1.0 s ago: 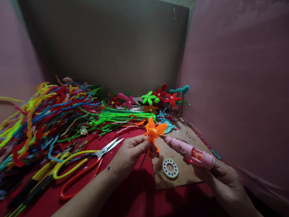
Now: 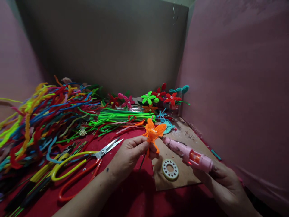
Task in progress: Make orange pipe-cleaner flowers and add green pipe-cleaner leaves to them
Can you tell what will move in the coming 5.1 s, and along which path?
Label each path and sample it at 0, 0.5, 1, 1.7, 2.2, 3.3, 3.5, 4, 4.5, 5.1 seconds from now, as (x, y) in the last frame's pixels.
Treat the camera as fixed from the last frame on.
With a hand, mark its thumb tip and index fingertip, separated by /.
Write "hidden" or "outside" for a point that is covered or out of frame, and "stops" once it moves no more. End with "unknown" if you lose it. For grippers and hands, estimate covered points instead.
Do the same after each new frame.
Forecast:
orange pipe-cleaner flower: (151, 132) (149, 128) (149, 130) (150, 130) (154, 133) (156, 138) (156, 138) (157, 146) (158, 137) (158, 139)
pink hot glue gun: (191, 156) (196, 145) (200, 148) stops
orange pipe-cleaner petal: (161, 128) (159, 129) (162, 131) (173, 136) (167, 137) (167, 149) (167, 149) (168, 160) (161, 144) (167, 146)
left hand: (150, 142)/(155, 152) (147, 139)/(153, 147) (148, 142)/(154, 149) (150, 143)/(154, 147) (149, 145)/(151, 150) (151, 149)/(157, 153) (152, 149)/(158, 153) (155, 156)/(152, 171) (153, 151)/(156, 157) (154, 152)/(158, 152)
right hand: (192, 171)/(184, 155) (203, 152)/(196, 139) (182, 148)/(177, 145) (163, 145)/(162, 148) (156, 145)/(156, 149) (154, 151)/(154, 155) (154, 149)/(156, 158) (160, 153)/(158, 174) (160, 148)/(157, 161) (160, 148)/(159, 161)

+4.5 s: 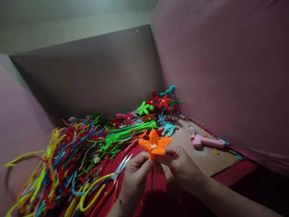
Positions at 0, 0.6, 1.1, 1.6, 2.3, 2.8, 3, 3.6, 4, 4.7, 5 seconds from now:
orange pipe-cleaner flower: (154, 145) (155, 147) (158, 141) (152, 148) (151, 148) (151, 146) (151, 146) (152, 141) (152, 139) (154, 141) (153, 142)
orange pipe-cleaner petal: (158, 151) (163, 151) (159, 145) (158, 153) (158, 152) (158, 149) (157, 150) hidden hidden hidden hidden
left hand: (154, 159)/(158, 164) (155, 160)/(160, 158) (152, 158)/(151, 153) (150, 160)/(151, 160) (149, 157)/(150, 162) (150, 157)/(151, 159) (150, 156)/(150, 160) (155, 156)/(159, 158) (152, 152)/(156, 163) (153, 155)/(155, 169) (152, 155)/(155, 169)
right hand: (156, 156)/(156, 169) (154, 156)/(157, 168) (156, 153)/(157, 159) (150, 159)/(145, 155) (151, 158)/(153, 176) (154, 154)/(156, 171) (153, 155)/(154, 170) (151, 152)/(148, 155) (153, 150)/(148, 159) (155, 150)/(148, 148) (154, 150)/(147, 149)

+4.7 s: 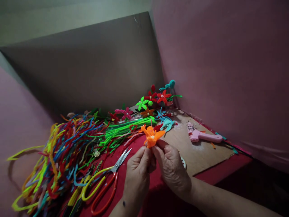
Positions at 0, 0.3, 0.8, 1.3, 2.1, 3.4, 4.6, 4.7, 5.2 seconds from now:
orange pipe-cleaner flower: (152, 136) (151, 137) (140, 134) (122, 124) (120, 129) (120, 130) (118, 130) (115, 129) (114, 130)
left hand: (150, 149)/(152, 163) (150, 149)/(153, 163) (144, 145)/(147, 155) (127, 132)/(131, 136) (123, 135)/(126, 139) (125, 136)/(126, 139) (122, 135)/(123, 139) (120, 136)/(121, 139) (118, 136)/(120, 140)
right hand: (152, 145)/(146, 143) (152, 145)/(145, 143) (154, 150)/(149, 145) (159, 121)/(163, 133) (152, 131)/(152, 132) (148, 131)/(147, 125) (160, 133)/(157, 133) (162, 134)/(157, 134) (146, 129)/(145, 131)

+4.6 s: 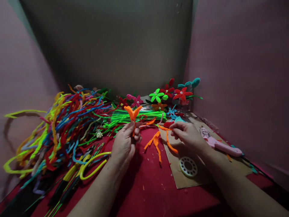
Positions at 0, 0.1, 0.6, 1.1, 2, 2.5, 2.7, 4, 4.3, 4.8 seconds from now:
orange pipe-cleaner flower: (133, 114) (131, 112) (129, 113) (130, 112) (145, 115) (144, 114) (145, 114) (151, 118) stops
pink hot glue gun: (218, 144) (218, 144) (218, 144) (218, 144) (218, 144) (218, 143) (214, 143) hidden (190, 151) (190, 152)
orange pipe-cleaner petal: (151, 122) (151, 122) (150, 123) (164, 107) (160, 126) (159, 125) (160, 125) (159, 128) stops
left hand: (137, 121)/(135, 126) (135, 121)/(134, 125) (134, 120)/(133, 125) (134, 120)/(134, 124) (145, 123)/(149, 131) (147, 125)/(149, 129) (148, 125)/(150, 129) (149, 128)/(155, 134) (150, 128)/(157, 132) (151, 128)/(156, 136)
right hand: (174, 129)/(170, 129) (176, 131)/(169, 129) (155, 122)/(154, 124) (169, 107)/(167, 107) (169, 125)/(167, 127) (229, 136)/(233, 140) (218, 145)/(217, 138) unknown

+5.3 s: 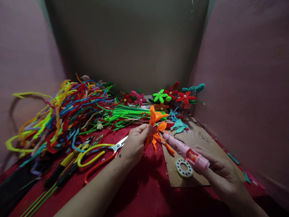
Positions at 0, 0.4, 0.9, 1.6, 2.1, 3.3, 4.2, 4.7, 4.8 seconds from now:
orange pipe-cleaner flower: (155, 116) (156, 116) (151, 114) (147, 112) (156, 117) (169, 127) (175, 132) (174, 134) (174, 134)
pink hot glue gun: (189, 154) (188, 154) (191, 158) (207, 140) (217, 146) stops
orange pipe-cleaner petal: (162, 127) (162, 127) (159, 125) (159, 122) (169, 131) (182, 151) (182, 147) (177, 144) (178, 144)
left hand: (153, 125)/(158, 134) (153, 126)/(158, 133) (150, 123)/(154, 129) (149, 122)/(150, 124) (156, 127)/(158, 131) (164, 137)/(168, 146) (167, 138)/(165, 154) (167, 138)/(168, 152) (167, 138)/(168, 153)
right hand: (195, 162)/(186, 151) (195, 163)/(187, 152) (199, 166)/(191, 153) (213, 146)/(208, 140) (174, 136)/(172, 124) (189, 152)/(184, 150) (191, 148)/(187, 148) (191, 146)/(185, 146) (191, 145)/(186, 145)

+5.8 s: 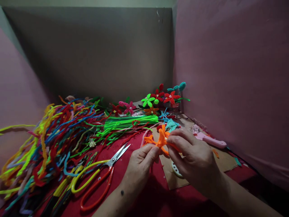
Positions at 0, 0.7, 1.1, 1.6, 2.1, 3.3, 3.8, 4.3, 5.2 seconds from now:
orange pipe-cleaner flower: (160, 139) (162, 144) (161, 143) (152, 135) (143, 132) (148, 129) (151, 127) (153, 124) (157, 124)
orange pipe-cleaner petal: (172, 145) (172, 161) (169, 160) (146, 150) hidden hidden hidden hidden hidden
left hand: (159, 147)/(159, 162) (157, 152)/(160, 161) (159, 152)/(157, 140) (154, 149)/(151, 140) (151, 142)/(146, 156) (158, 138)/(143, 146) (153, 130)/(144, 141) (152, 133)/(151, 129) (155, 131)/(158, 132)
right hand: (171, 146)/(166, 146) (165, 154)/(161, 157) (160, 149)/(156, 153) (158, 146)/(151, 149) (153, 148)/(146, 154) (159, 140)/(156, 147) (160, 141)/(156, 150) (159, 133)/(150, 137) (161, 132)/(153, 136)

